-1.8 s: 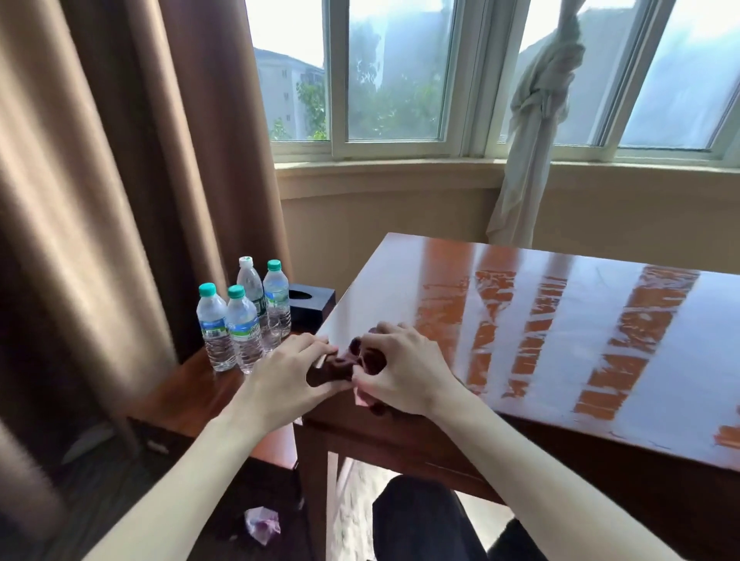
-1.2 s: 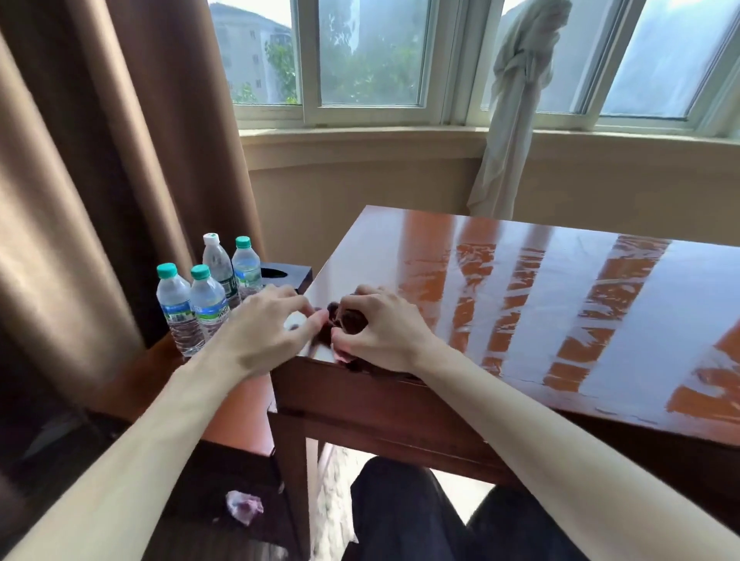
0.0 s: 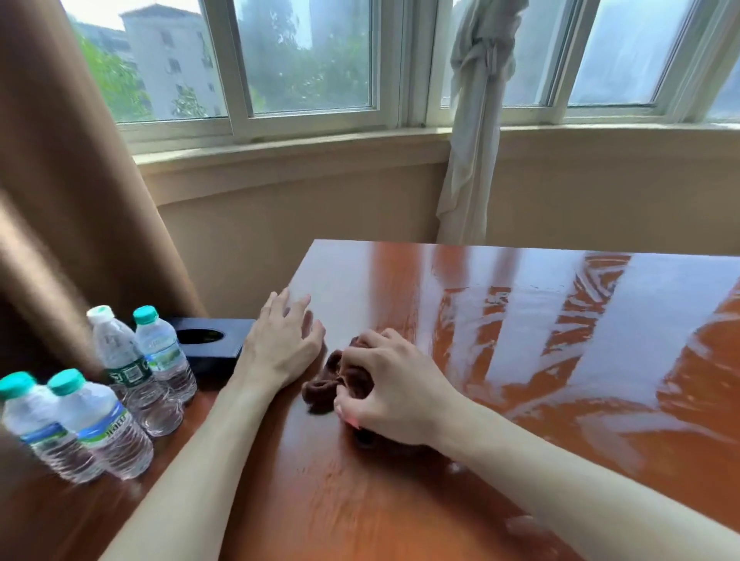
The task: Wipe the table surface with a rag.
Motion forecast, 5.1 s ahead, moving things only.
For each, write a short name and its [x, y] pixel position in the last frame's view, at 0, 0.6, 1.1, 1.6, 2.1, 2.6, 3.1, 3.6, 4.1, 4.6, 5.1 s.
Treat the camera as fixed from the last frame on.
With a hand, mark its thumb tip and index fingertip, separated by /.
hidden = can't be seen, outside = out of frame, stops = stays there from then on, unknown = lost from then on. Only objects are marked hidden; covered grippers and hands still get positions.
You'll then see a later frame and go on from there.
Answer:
dark brown rag: [350, 384] [335, 255] [321, 278] [394, 256] [302, 264] [207, 552] outside [199, 511] [203, 448] outside [354, 396]
left hand: [317, 321]/[306, 296] [323, 308]/[308, 283] [315, 316]/[309, 293] [313, 314]/[311, 299] [306, 304]/[308, 301] [154, 472]/[174, 443] outside/[187, 516] outside/[145, 469] [123, 497]/[142, 457] [218, 476]/[218, 433] [287, 430]/[281, 380]
right hand: [338, 398]/[357, 392] [317, 244]/[327, 243] [309, 278]/[320, 274] [379, 247]/[391, 247] [291, 265]/[300, 264] outside outside [181, 507]/[207, 492] [176, 454]/[198, 437] outside [338, 400]/[351, 395]

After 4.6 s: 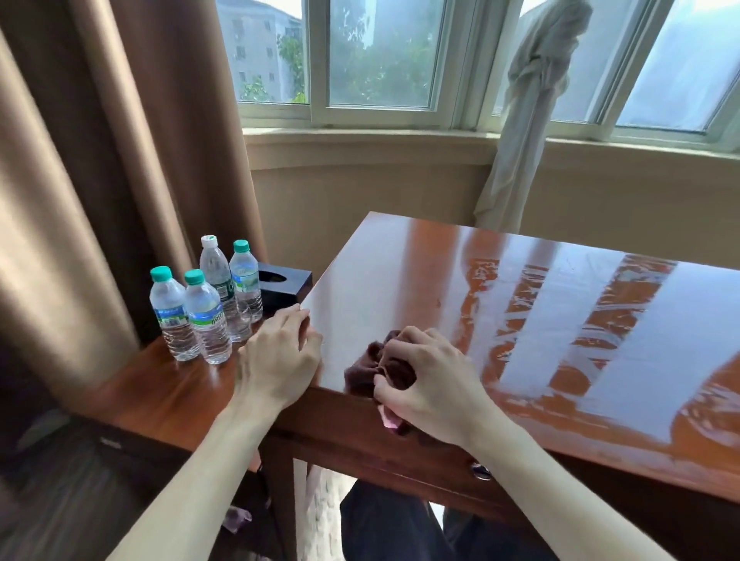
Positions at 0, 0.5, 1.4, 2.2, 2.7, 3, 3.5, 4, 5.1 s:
dark brown rag: [385, 372] [400, 303] [429, 262] [443, 229] [417, 294] [429, 278] [426, 228] [430, 292] [448, 242]
left hand: [313, 327]/[310, 309] [355, 313]/[351, 287] [386, 269]/[371, 254] [384, 265]/[372, 251] [382, 268]/[372, 255] [383, 265]/[370, 255] [383, 268]/[370, 251] [378, 268]/[370, 257] [377, 267]/[369, 250]
right hand: [378, 379]/[386, 374] [390, 302]/[398, 303] [421, 260]/[428, 260] [432, 222]/[441, 225] [411, 293]/[416, 291] [421, 277]/[429, 278] [417, 219]/[426, 220] [424, 294]/[422, 289] [443, 240]/[446, 239]

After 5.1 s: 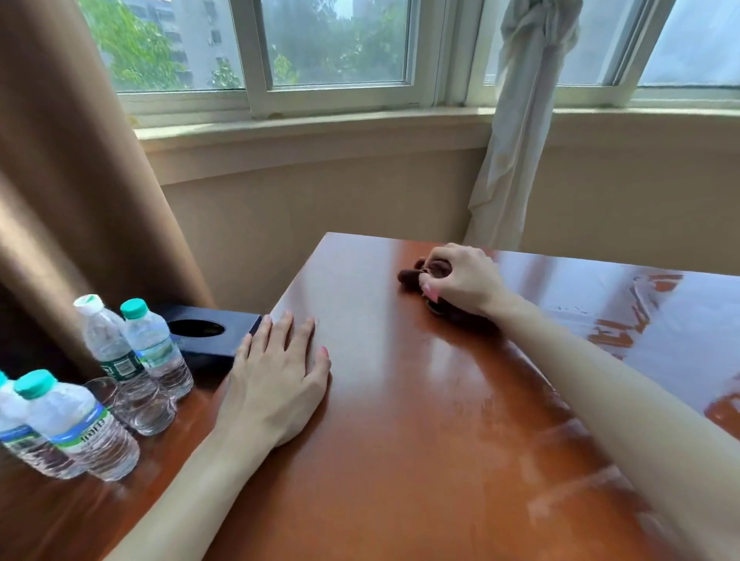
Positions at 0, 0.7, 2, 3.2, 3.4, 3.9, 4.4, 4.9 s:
dark brown rag: [432, 283] [343, 248] outside outside outside [429, 343] [447, 271] [435, 347]
left hand: [320, 347]/[311, 313] [323, 341]/[300, 299] outside outside outside [325, 408]/[315, 374] [334, 346]/[320, 311] [332, 349]/[320, 316]
right hand: [424, 282]/[430, 276] [332, 245]/[342, 245] outside outside outside [414, 340]/[425, 332] [433, 264]/[447, 265] [425, 351]/[420, 331]

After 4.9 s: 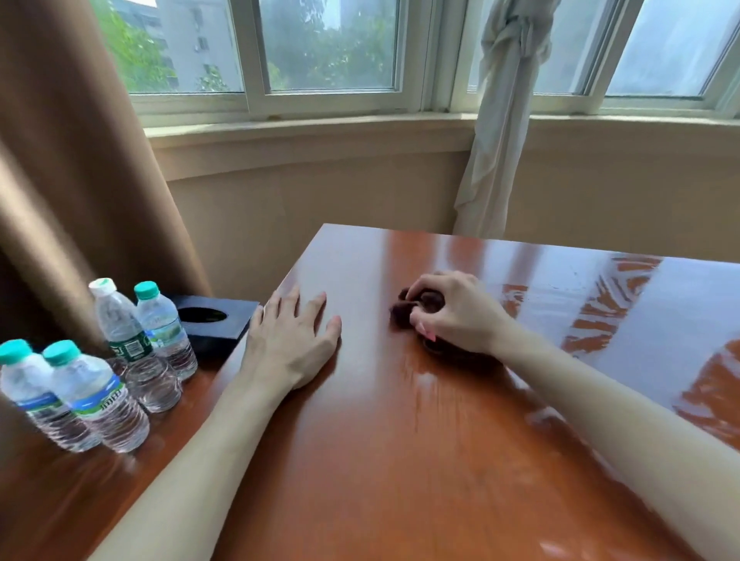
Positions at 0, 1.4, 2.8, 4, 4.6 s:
dark brown rag: [424, 312] [435, 267] [420, 407] [455, 449] outside
left hand: [334, 316]/[321, 291] [332, 315]/[320, 290] [329, 318]/[318, 295] [355, 474]/[342, 412] outside/[270, 508]
right hand: [416, 315]/[411, 301] [425, 264]/[431, 264] [406, 423]/[403, 406] [438, 459]/[452, 445] outside

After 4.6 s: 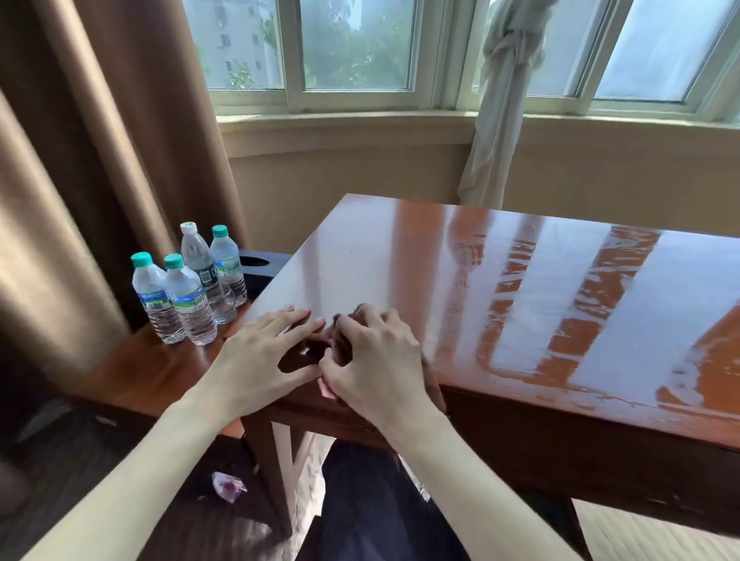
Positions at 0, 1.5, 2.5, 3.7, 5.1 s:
dark brown rag: [339, 350] [386, 330] [253, 278] [344, 201] [373, 264]
left hand: [323, 364]/[324, 316] [327, 363]/[323, 318] [198, 293]/[213, 285] [330, 239]/[314, 225] [337, 241]/[331, 232]
right hand: [332, 351]/[342, 346] [377, 332]/[391, 324] [242, 274]/[254, 274] [337, 195]/[344, 196] [367, 268]/[374, 267]

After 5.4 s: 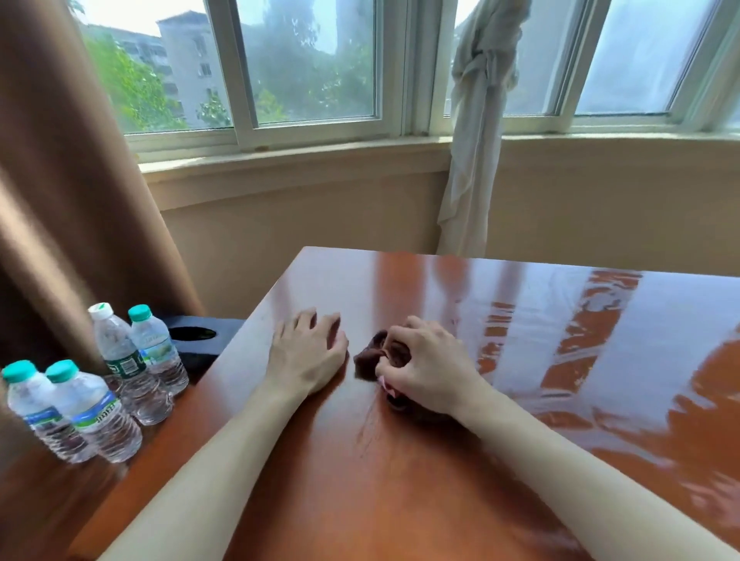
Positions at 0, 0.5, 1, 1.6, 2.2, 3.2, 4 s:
dark brown rag: [387, 360] [428, 273] [389, 365] [380, 307] [419, 271] [367, 265] [432, 307]
left hand: [339, 334]/[337, 319] [342, 328]/[338, 305] [341, 333]/[337, 312] [341, 330]/[338, 312] [339, 328]/[337, 309] [274, 331]/[273, 310] [330, 327]/[327, 310]
right hand: [379, 364]/[394, 361] [418, 264]/[429, 265] [377, 362]/[397, 363] [374, 305]/[383, 303] [409, 267]/[418, 267] [357, 261]/[368, 260] [421, 310]/[436, 309]

